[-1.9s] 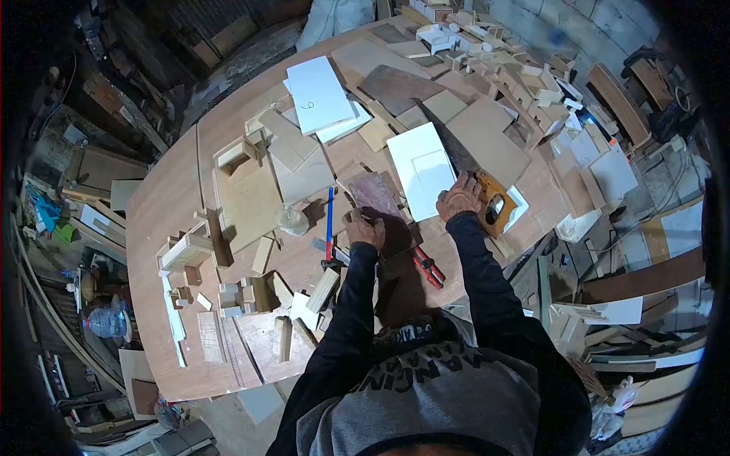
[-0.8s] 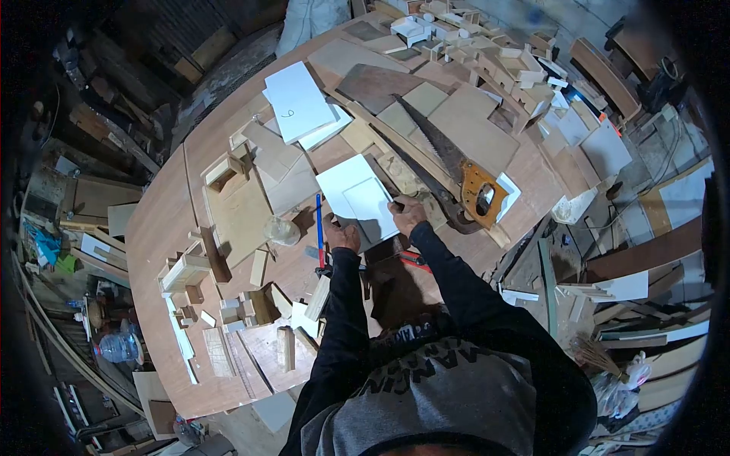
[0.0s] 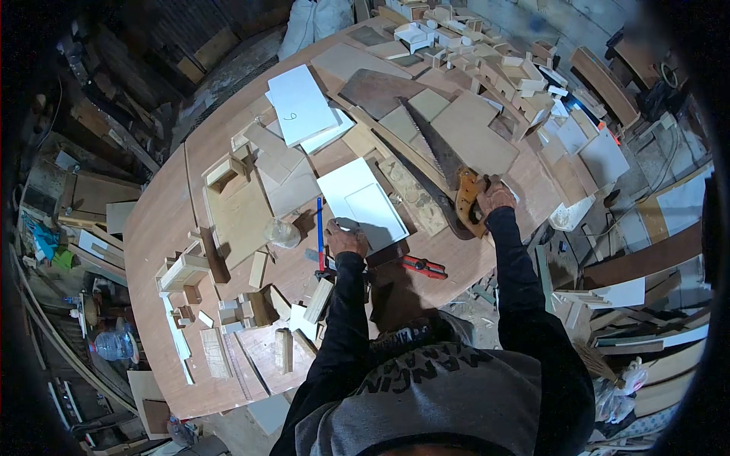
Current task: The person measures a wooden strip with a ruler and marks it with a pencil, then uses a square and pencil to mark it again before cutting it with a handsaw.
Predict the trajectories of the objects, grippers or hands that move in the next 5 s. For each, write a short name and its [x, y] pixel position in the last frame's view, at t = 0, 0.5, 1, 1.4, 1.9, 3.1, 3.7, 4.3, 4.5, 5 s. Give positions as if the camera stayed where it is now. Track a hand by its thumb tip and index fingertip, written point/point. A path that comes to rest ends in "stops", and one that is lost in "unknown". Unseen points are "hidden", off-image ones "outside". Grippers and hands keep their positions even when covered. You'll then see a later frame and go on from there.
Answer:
white board with pencil outline: [362, 205] [358, 202] [347, 198] [346, 196] [354, 199] stops
handsaw with orange handle: [453, 171] [401, 191] [383, 205] [389, 203] stops
handsaw with dark handle: [439, 199] [439, 199] [439, 199] [444, 201] [420, 206] stops
long wooden strip: [413, 157] [413, 157] [413, 157] [413, 157] [438, 175] [453, 186] [291, 296] [202, 410] [196, 405] [238, 423]
left hand: [358, 233]/[336, 223] [360, 225]/[336, 212] [377, 238]/[360, 224] [382, 240]/[361, 222] [378, 235]/[360, 221] [384, 225]/[367, 211] [368, 248]/[346, 229] [297, 356]/[287, 344] [304, 361]/[292, 349] [312, 366]/[302, 356]
right hand: [479, 185]/[490, 178] [432, 194]/[444, 203] [422, 217]/[427, 214] [485, 224]/[496, 211] [478, 238]/[487, 220] [489, 236]/[484, 239] [450, 294]/[457, 276] [388, 362]/[391, 343] [392, 352]/[389, 334] [381, 365]/[369, 349]

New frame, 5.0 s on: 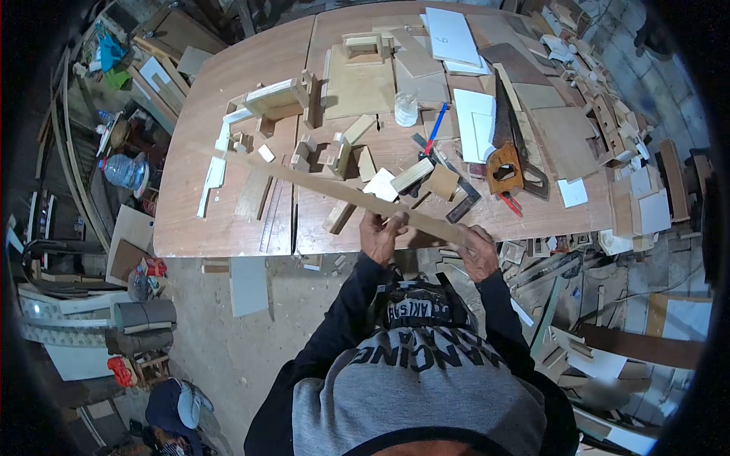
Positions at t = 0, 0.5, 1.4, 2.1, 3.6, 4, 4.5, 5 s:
long wooden strip: [342, 193] [328, 239] [312, 234] [310, 228] [308, 226] [306, 225] [314, 224] [319, 224]
dark pencil: [295, 225] [295, 225] [295, 225] [295, 225] [295, 225] [294, 227] [294, 240] [286, 287]
left hand: [400, 214]/[391, 202] [339, 227]/[334, 223] [274, 222]/[269, 219] [270, 212]/[267, 208] [285, 239]/[280, 233] [301, 255]/[293, 246] [299, 255]/[295, 255] [276, 305]/[276, 305]
right hand: [457, 250]/[457, 227] [427, 262]/[425, 241] [402, 254]/[397, 235] [404, 245]/[402, 227] [404, 246]/[402, 229] [403, 245]/[402, 227] [408, 241]/[407, 218] [414, 241]/[420, 217]

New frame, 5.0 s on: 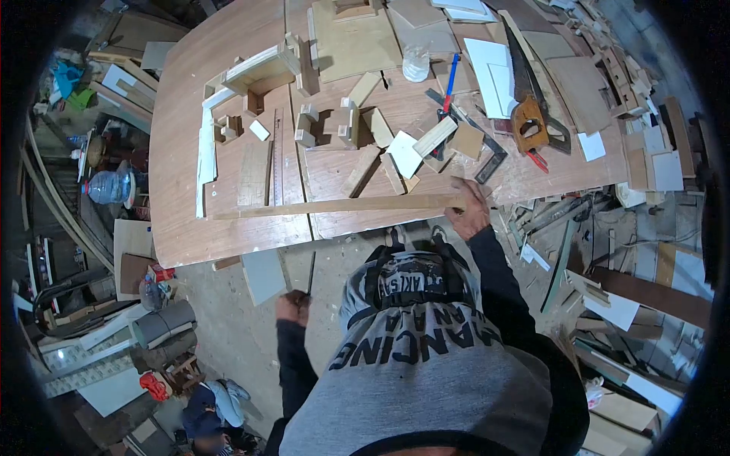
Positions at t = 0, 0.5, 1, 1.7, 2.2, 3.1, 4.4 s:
long wooden strip: [342, 205] [350, 205] [356, 204] [367, 201] [363, 201] [353, 201] [350, 203]
dark pencil: [311, 276] [451, 211] [500, 197] [498, 153] [506, 152] [533, 175] [522, 259]
metal try square: [485, 137] [485, 137] [485, 137] [484, 140] [487, 141] [513, 149] [510, 212]
left hand: [304, 297]/[304, 297] [417, 232]/[422, 222] [433, 208]/[439, 190] [445, 209]/[451, 186] [443, 206]/[450, 184] [441, 205]/[446, 184] [485, 123]/[477, 106]
right hand: [447, 210]/[452, 183] [442, 205]/[439, 206] [490, 199]/[496, 206] [491, 160]/[517, 150] [495, 156]/[505, 157] [528, 169]/[535, 163] [515, 250]/[512, 251]

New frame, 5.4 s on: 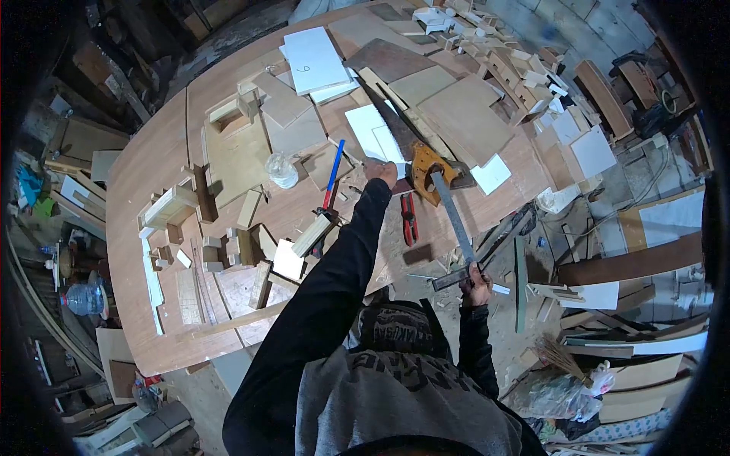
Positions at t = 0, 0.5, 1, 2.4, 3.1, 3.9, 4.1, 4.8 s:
dark pencil: [480, 269] [461, 270] [435, 294] [460, 311] [440, 289] [421, 294] [426, 296] [426, 302]
metal try square: [459, 228] [432, 237] [403, 266] [435, 276] [405, 259] [387, 264] [393, 265] [399, 267]
pale rectangular wooden block: [311, 235] [311, 235] [317, 229] [369, 188] [310, 210] [220, 291] stops
left hand: [388, 165]/[374, 164] [343, 258]/[340, 243] [314, 251]/[301, 231] [391, 216]/[362, 189] [318, 238]/[292, 213] [236, 301]/[211, 301] [253, 296]/[231, 288] [348, 277]/[339, 246]
right hand: [473, 264]/[474, 267] [452, 268]/[452, 269] [422, 298]/[421, 301] [449, 310]/[446, 308] [424, 291]/[426, 292] [407, 293]/[409, 300] [413, 296]/[414, 303] [415, 300]/[416, 302]

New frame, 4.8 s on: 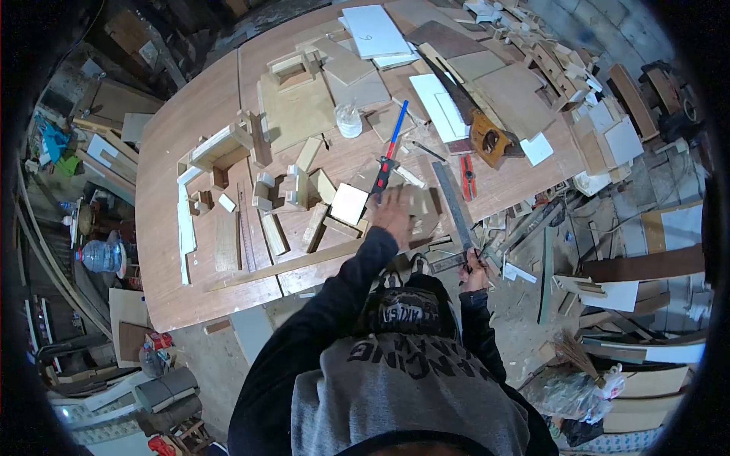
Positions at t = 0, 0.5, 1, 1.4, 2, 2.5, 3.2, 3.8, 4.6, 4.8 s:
long wooden strip: [323, 255] [323, 255] [323, 255] [323, 255] [321, 256] [327, 252] [330, 251] [341, 239] [333, 235] [340, 252]
dark pencil: [482, 253] [470, 239] [480, 252] [483, 248] [469, 250] [469, 260] [465, 259] [451, 235] [463, 229] [469, 234]
metal try square: [459, 217] [442, 212] [453, 218] [456, 213] [444, 218] [444, 229] [444, 228] [427, 206] [434, 200] [443, 202]
small saw with blue blade and red grip: [392, 142] [392, 142] [393, 144] [405, 136] [411, 130] stops
tan square wooden piece: [415, 202] [282, 240] stops
left hand: [411, 221]/[406, 188] [290, 242]/[261, 235] [388, 200]/[377, 179] [408, 186]/[392, 160] [383, 249]/[383, 229] [398, 217]/[394, 194] [402, 233]/[399, 216] [401, 223]/[400, 200] [399, 203]/[396, 187] [408, 228]/[404, 213]
right hand: [472, 250]/[472, 253] [457, 240]/[458, 243] [467, 250]/[467, 253] [470, 249]/[469, 250] [458, 248]/[456, 253] [458, 258]/[456, 263] [455, 258]/[453, 263] [440, 233]/[439, 239] [451, 229]/[449, 232] [461, 231]/[459, 236]

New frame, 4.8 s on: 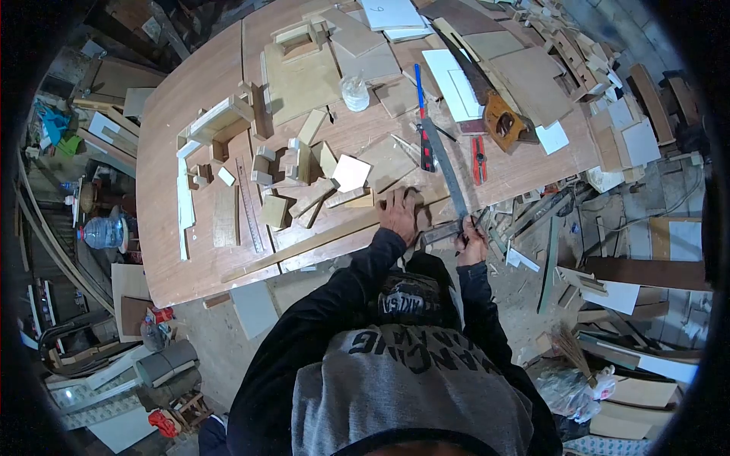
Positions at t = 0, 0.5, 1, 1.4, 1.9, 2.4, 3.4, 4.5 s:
long wooden strip: [340, 230] [331, 211] [334, 210] [328, 199] [334, 210] [349, 222] [344, 223] [331, 220]
dark pencil: [477, 221] [484, 226] [483, 225] [484, 225] [484, 232] [485, 238] [482, 243] [471, 238]
metal try square: [452, 185] [457, 187] [454, 186] [453, 186] [458, 192] [459, 200] [458, 206] [448, 200]
white square wooden piece: [351, 172] [351, 172] [351, 172] [351, 172] [356, 170] [373, 182] [377, 175] [377, 175]
left hand: [413, 209]/[410, 193] [400, 198]/[396, 176] [400, 193]/[394, 177] [389, 163]/[382, 145] [416, 195]/[402, 148] [361, 203]/[368, 177] [354, 228]/[348, 191] [385, 217]/[390, 191]
right hand: [468, 217]/[466, 222] [473, 223]/[472, 226] [472, 223]/[470, 226] [470, 224]/[469, 228] [471, 230]/[470, 237] [474, 237]/[471, 245] [470, 238]/[469, 245] [460, 235]/[456, 242]

